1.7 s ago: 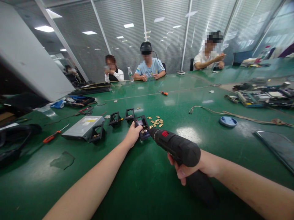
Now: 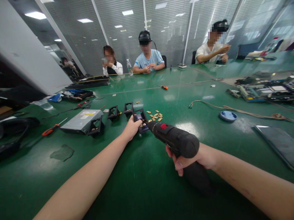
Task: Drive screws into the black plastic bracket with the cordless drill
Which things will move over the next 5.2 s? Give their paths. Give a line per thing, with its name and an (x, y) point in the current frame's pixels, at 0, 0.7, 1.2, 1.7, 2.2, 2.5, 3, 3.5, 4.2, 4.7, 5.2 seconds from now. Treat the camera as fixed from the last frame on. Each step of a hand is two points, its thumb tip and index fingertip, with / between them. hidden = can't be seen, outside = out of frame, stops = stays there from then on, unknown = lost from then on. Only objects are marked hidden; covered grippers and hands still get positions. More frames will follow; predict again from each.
left hand: (143, 122)/(141, 117) (142, 121)/(141, 117) (143, 121)/(141, 117) (143, 121)/(141, 117) (143, 120)/(141, 117) (142, 115)/(141, 115) stops
right hand: (175, 172)/(171, 157) (176, 173)/(171, 156) (175, 173)/(171, 158) (176, 173)/(171, 157) (176, 172)/(172, 158) (175, 173)/(171, 157) (176, 173)/(171, 157) (176, 173)/(170, 158) (176, 173)/(171, 157) (177, 176)/(165, 157) (176, 181)/(162, 161)

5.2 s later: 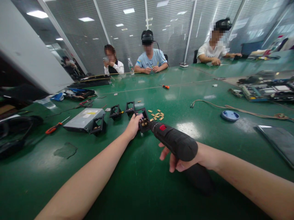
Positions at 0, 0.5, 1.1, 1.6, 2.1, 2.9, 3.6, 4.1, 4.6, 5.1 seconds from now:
right hand: (178, 178)/(164, 159) (179, 174)/(170, 159) (179, 174)/(167, 155) stops

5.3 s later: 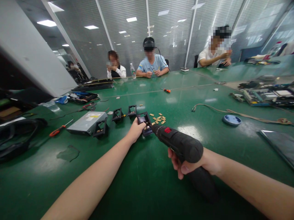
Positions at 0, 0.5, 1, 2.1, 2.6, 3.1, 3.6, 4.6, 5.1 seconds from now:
right hand: (181, 178)/(170, 159) (182, 178)/(172, 160) (181, 179)/(172, 161) (181, 179)/(173, 163) (182, 179)/(174, 164) (182, 179)/(174, 166) (181, 178)/(174, 165) (181, 179)/(173, 163) (181, 178)/(172, 162)

